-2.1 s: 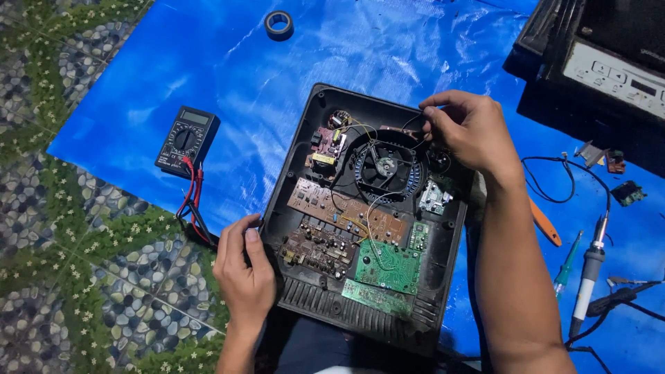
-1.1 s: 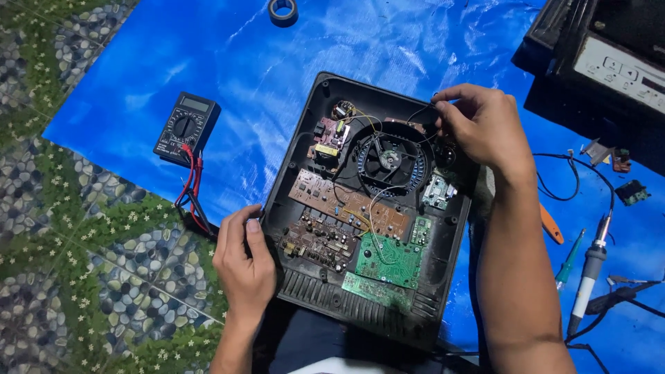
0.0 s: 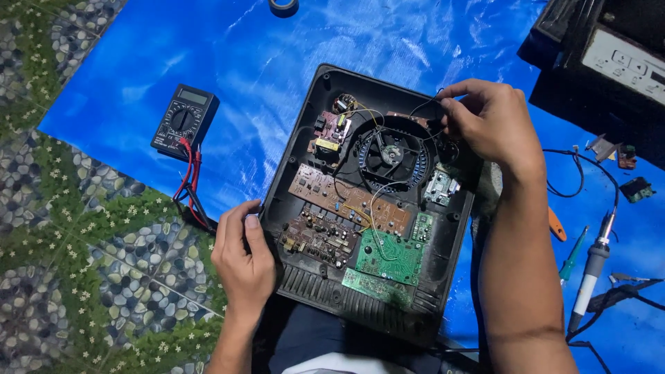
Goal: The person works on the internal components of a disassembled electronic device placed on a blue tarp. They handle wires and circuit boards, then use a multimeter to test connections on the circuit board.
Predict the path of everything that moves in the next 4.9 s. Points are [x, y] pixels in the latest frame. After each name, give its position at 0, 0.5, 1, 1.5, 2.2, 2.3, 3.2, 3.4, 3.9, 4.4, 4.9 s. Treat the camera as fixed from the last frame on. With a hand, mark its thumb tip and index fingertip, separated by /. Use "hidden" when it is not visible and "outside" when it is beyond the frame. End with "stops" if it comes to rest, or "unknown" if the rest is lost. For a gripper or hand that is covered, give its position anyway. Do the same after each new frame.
left hand: [251, 219]/[256, 203] [252, 218]/[258, 202] [253, 217]/[258, 202] [251, 216]/[257, 201] [250, 215]/[255, 202] [250, 215]/[255, 202] [250, 216]/[256, 201] [250, 216]/[256, 201] [251, 216]/[256, 201] [249, 219]/[254, 202] [226, 232]/[243, 212]
right hand: [446, 105]/[442, 98] [447, 110]/[443, 99] [424, 150]/[424, 124] [438, 145]/[428, 133] [430, 139]/[428, 133] [430, 140]/[428, 132] [425, 148]/[428, 109] [458, 118]/[463, 87] [444, 122]/[435, 99] [447, 118]/[441, 97] [490, 113]/[496, 76]

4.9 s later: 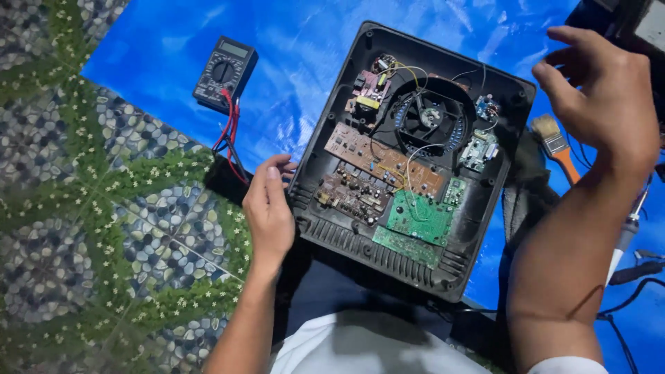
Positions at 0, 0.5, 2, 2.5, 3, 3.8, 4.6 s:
left hand: [274, 172]/[288, 157] [279, 208]/[288, 193] [252, 217]/[273, 219] [300, 222]/[293, 218] [303, 228]/[290, 217] stops
right hand: [547, 70]/[559, 29] [384, 211]/[380, 184] [471, 233]/[475, 222] [469, 205]/[475, 196] [482, 207]/[487, 197] [662, 208]/outside outside

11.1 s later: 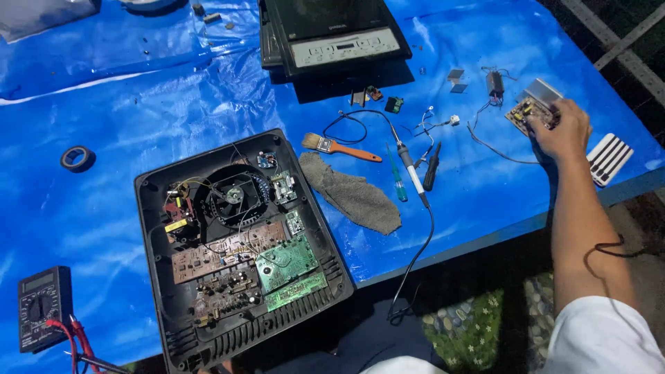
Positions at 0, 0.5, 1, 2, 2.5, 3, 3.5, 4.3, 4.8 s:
open black appliance casing with circuit boards: [239, 247] [239, 247] [239, 247] [239, 247] [252, 241] [203, 241] [186, 239] [240, 236] [240, 235]
long gray wire: [488, 148] [488, 148] [476, 137] hidden hidden [483, 142] stops
right hand: [533, 118]/[552, 106] [513, 127]/[531, 105] [477, 139]/[480, 136] [389, 174]/[383, 155] [334, 237]/[332, 217] [290, 249]/[288, 223] [278, 246]/[277, 220] [329, 241]/[325, 224] [399, 169]/[407, 157]

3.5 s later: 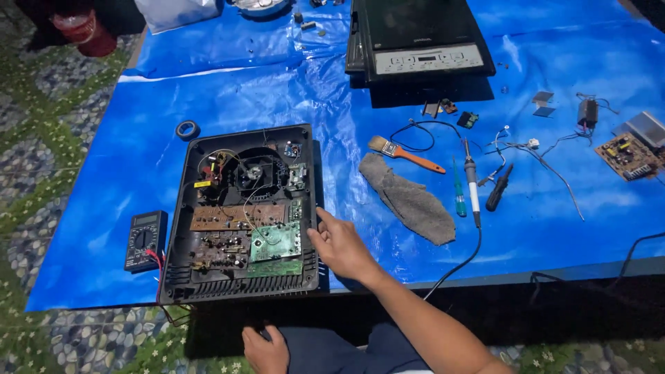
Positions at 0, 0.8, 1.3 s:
open black appliance casing with circuit boards: [244, 212] [290, 221] [291, 221]
left hand: [267, 328]/[257, 331] [268, 334]/[252, 320] [265, 330]/[249, 319]
right hand: [311, 234]/[317, 211] [360, 241]/[361, 224] [453, 187]/[465, 176]

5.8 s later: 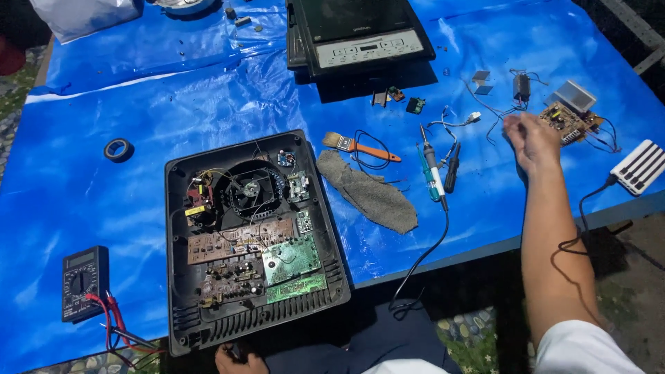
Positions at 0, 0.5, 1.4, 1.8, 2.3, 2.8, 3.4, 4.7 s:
long gray wire: [497, 114] [478, 113] stops
left hand: [251, 361]/[229, 348] [247, 360]/[223, 346] [250, 358]/[229, 346] [249, 356]/[230, 346] [249, 352]/[225, 341] [245, 353]/[223, 344] [242, 351]/[221, 343] [245, 342]/[223, 335]
right hand: [525, 115]/[522, 115] [479, 154]/[483, 145] [418, 189]/[423, 178] [394, 187]/[392, 181] [409, 179]/[406, 170] [415, 175]/[415, 166] [414, 180]/[413, 168] [228, 191]/[206, 172]

